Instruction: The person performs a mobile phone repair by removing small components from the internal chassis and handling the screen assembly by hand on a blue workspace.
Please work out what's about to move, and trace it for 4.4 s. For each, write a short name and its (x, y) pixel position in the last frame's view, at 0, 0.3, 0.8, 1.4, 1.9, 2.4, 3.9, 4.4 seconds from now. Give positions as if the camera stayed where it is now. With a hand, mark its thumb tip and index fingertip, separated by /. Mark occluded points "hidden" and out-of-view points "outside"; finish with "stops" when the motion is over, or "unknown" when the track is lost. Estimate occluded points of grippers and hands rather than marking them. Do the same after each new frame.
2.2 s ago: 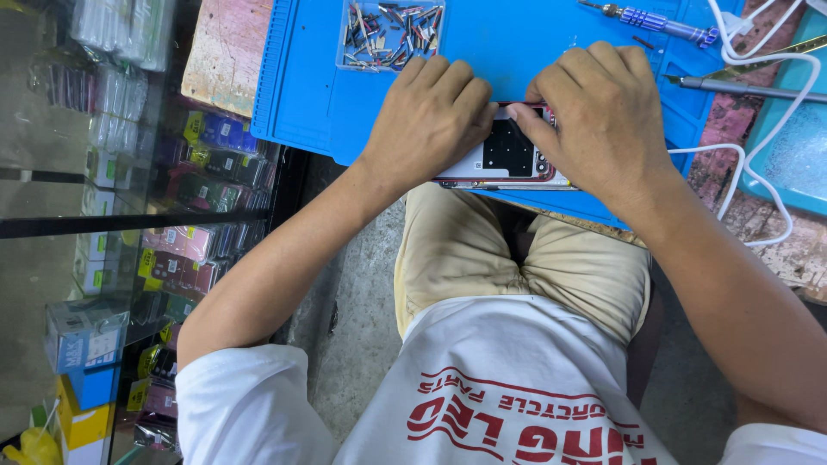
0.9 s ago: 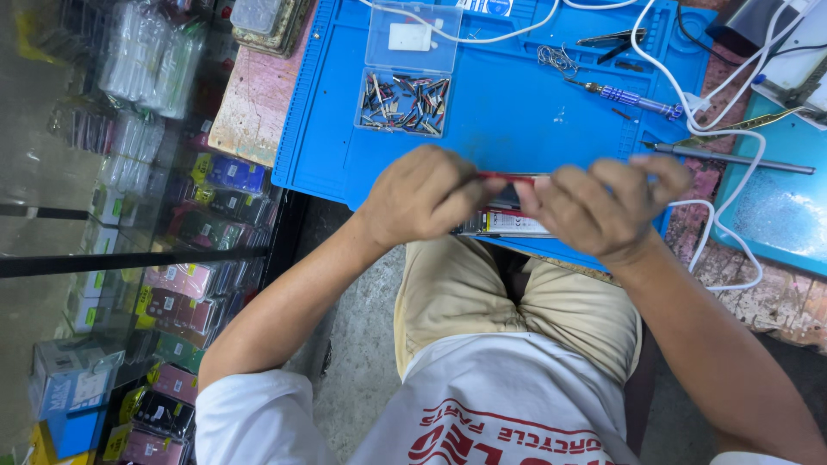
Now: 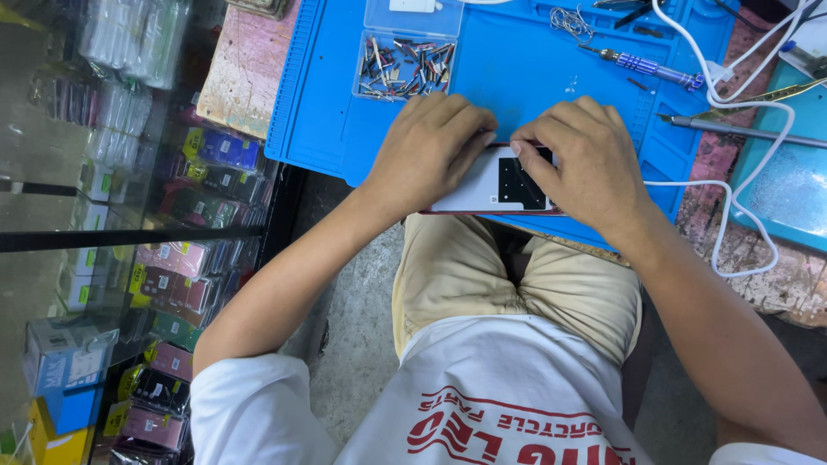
red phone back cover: (494, 180) (486, 180) (486, 180) (482, 181) (493, 176) (499, 172) (488, 162) (487, 163)
left hand: (493, 142)/(486, 129) (484, 161)/(476, 144) (491, 156)/(480, 148) (486, 154)/(480, 148) (482, 212)/(479, 202) (502, 201)/(507, 188) (491, 206)/(499, 187) (486, 207)/(498, 191)
right hand: (517, 151)/(522, 144) (512, 155)/(524, 151) (510, 154)/(517, 147) (509, 158)/(520, 146) (508, 146)/(517, 142) (552, 214)/(549, 203) (530, 204)/(521, 195) (531, 205)/(522, 194)

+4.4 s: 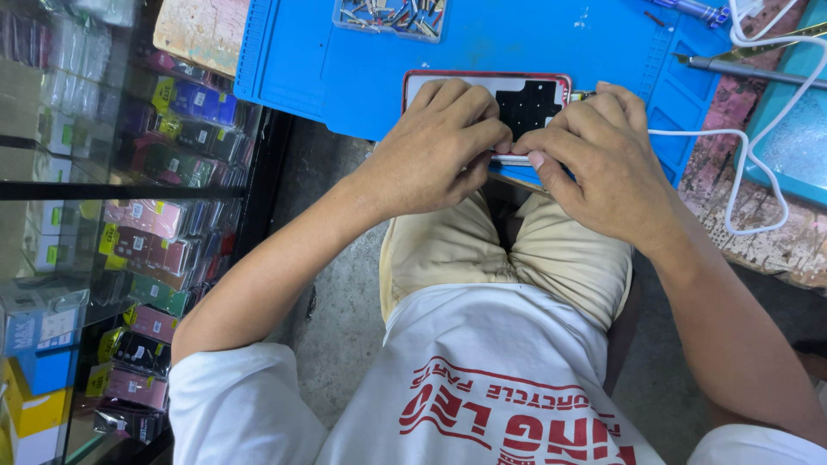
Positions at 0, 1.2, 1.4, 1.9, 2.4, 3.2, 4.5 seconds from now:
red phone back cover: (488, 112) (487, 101) (492, 96) stops
left hand: (485, 164)/(500, 146) (487, 146)/(493, 137) (492, 146)/(498, 136) (495, 145)/(499, 135) (494, 148)/(495, 133) (475, 160)/(487, 141) (490, 149)/(485, 137)
right hand: (536, 162)/(526, 149) (521, 150)/(521, 141) (518, 157)/(518, 141) (529, 149)/(527, 136) (527, 148)/(529, 132) (531, 149)/(529, 141) (517, 152)/(520, 142)

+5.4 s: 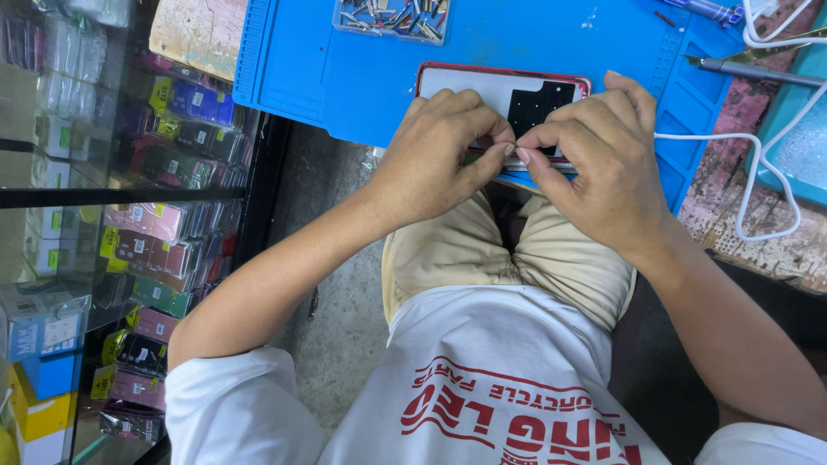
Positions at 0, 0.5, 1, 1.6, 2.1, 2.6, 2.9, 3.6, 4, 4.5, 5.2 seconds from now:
red phone back cover: (503, 107) (504, 110) (503, 113) (504, 112) (506, 113) (507, 115) (507, 116) (504, 119) (505, 121) (505, 117) (539, 105)
left hand: (506, 154)/(500, 142) (507, 150)/(505, 142) (497, 163)/(510, 155) (499, 162)/(510, 153) (497, 162)/(504, 154) (500, 164)/(503, 157) (495, 167)/(502, 157) (494, 168)/(498, 158) (500, 174)/(493, 164) (494, 168)/(502, 155) (498, 151)/(506, 131)
right hand: (523, 154)/(530, 145) (529, 171)/(530, 153) (528, 171)/(530, 157) (529, 166)/(529, 156) (531, 164)/(522, 156) (524, 169)/(528, 161) (522, 171)/(527, 163) (520, 174)/(528, 169) (522, 177)/(527, 170) (526, 172)/(528, 163) (524, 192)/(522, 164)

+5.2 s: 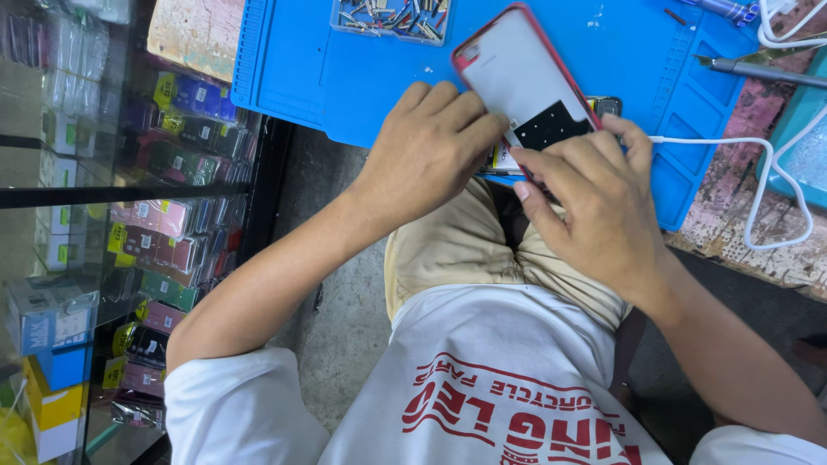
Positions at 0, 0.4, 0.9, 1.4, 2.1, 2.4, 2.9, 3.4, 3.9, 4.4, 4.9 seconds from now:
red phone back cover: (532, 99) (552, 107) (545, 152) (539, 156) (540, 158) (539, 157) (538, 159) (538, 158) (541, 157) stops
left hand: (492, 147)/(500, 127) (504, 160)/(516, 99) (494, 123)/(498, 103) (507, 118)/(494, 109) (509, 120)/(492, 113) (509, 121)/(490, 113) (509, 119)/(493, 112) (510, 116)/(493, 112) (513, 118)/(495, 110) (512, 115)/(495, 108) (520, 121)/(495, 109)
right hand: (519, 188)/(517, 160) (567, 157)/(558, 137) (545, 130)/(550, 109) (540, 119)/(561, 118) (536, 125)/(559, 119) (545, 117)/(566, 119) (540, 123)/(563, 122) (544, 119)/(566, 121) (542, 120)/(558, 122) (543, 114)/(561, 111) (545, 122)/(555, 112)

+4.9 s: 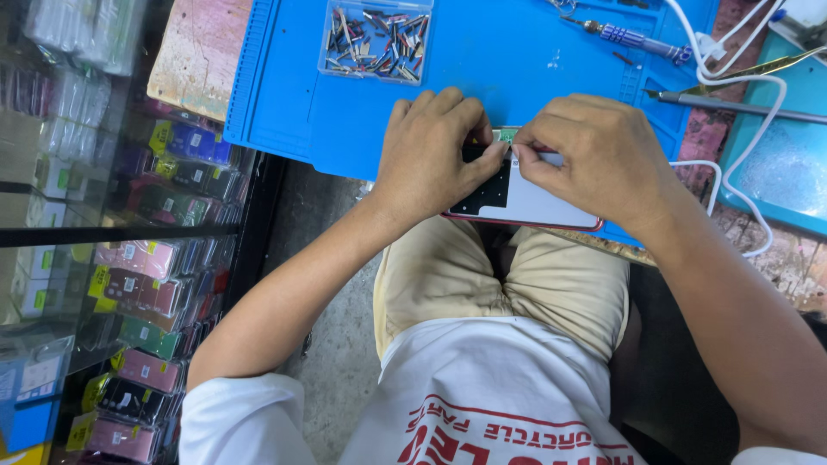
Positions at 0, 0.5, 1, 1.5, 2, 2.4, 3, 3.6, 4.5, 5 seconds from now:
red phone back cover: (525, 185) (527, 185) (521, 192) (523, 189) (522, 193) (531, 189) (538, 189) (543, 176) (548, 172) (532, 192)
clear plastic parts box: (376, 39) (376, 39) (376, 39) (376, 39) (376, 39) (376, 39) (376, 39) (376, 39) (376, 39) (386, 24)
left hand: (499, 152)/(476, 141) (499, 150)/(475, 140) (494, 151)/(476, 144) (479, 153)/(479, 145) (497, 156)/(487, 144) (506, 152)/(492, 139) (514, 147)/(491, 139) (516, 136)/(492, 129) (516, 130)/(498, 122) (400, 20)/(395, 12)
right hand: (521, 151)/(529, 143) (521, 151)/(533, 144) (520, 157)/(526, 151) (525, 155)/(535, 154) (523, 160)/(536, 156) (529, 161)/(549, 156) (533, 150)/(548, 148) (537, 134)/(549, 133) (542, 140)/(554, 125) (533, 240)/(569, 159)

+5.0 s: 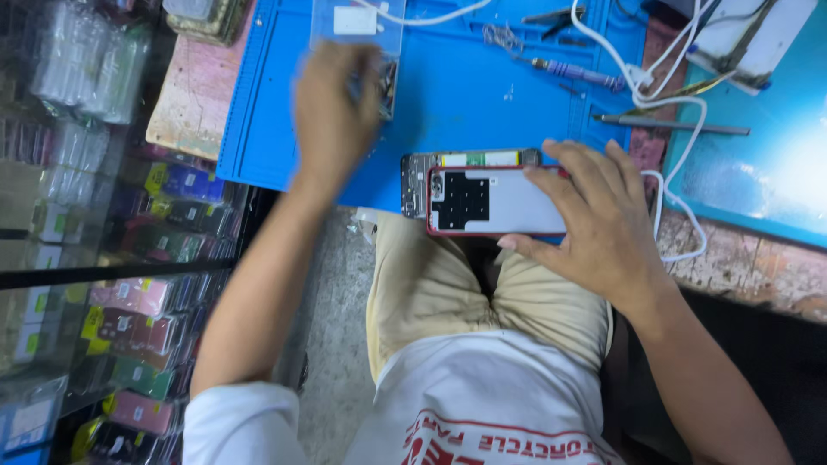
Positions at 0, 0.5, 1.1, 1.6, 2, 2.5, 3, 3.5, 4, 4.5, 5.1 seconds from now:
red phone back cover: (501, 201) (502, 192) (504, 186) (507, 190) (508, 195) (503, 193) (511, 185) (518, 178) (513, 171) stops
clear plastic parts box: (359, 58) (351, 46) (306, 58) (299, 54) (270, 44) stops
metal craft knife: (675, 125) (675, 125) (675, 125) (675, 125) (675, 125) (688, 114) outside (754, 233) (574, 196) (581, 184) (606, 143)
left hand: (378, 62)/(374, 55) outside (307, 111)/(296, 53) (364, 115)/(345, 52) (476, 246)/(475, 145) (472, 236)/(462, 123) (467, 168)/(475, 126) (482, 149)/(470, 144) (482, 143)/(467, 138) (479, 139)/(464, 135) (479, 136)/(464, 130)
right hand: (507, 245)/(530, 170) (506, 237)/(543, 153) (512, 231)/(544, 147) (517, 232)/(546, 148) (620, 159)/(623, 127) (763, 110)/(768, 91) (774, 151)/(783, 144) (691, 202)/(705, 186) (537, 176)/(548, 159) (539, 165)/(549, 149) (552, 144)/(556, 132)

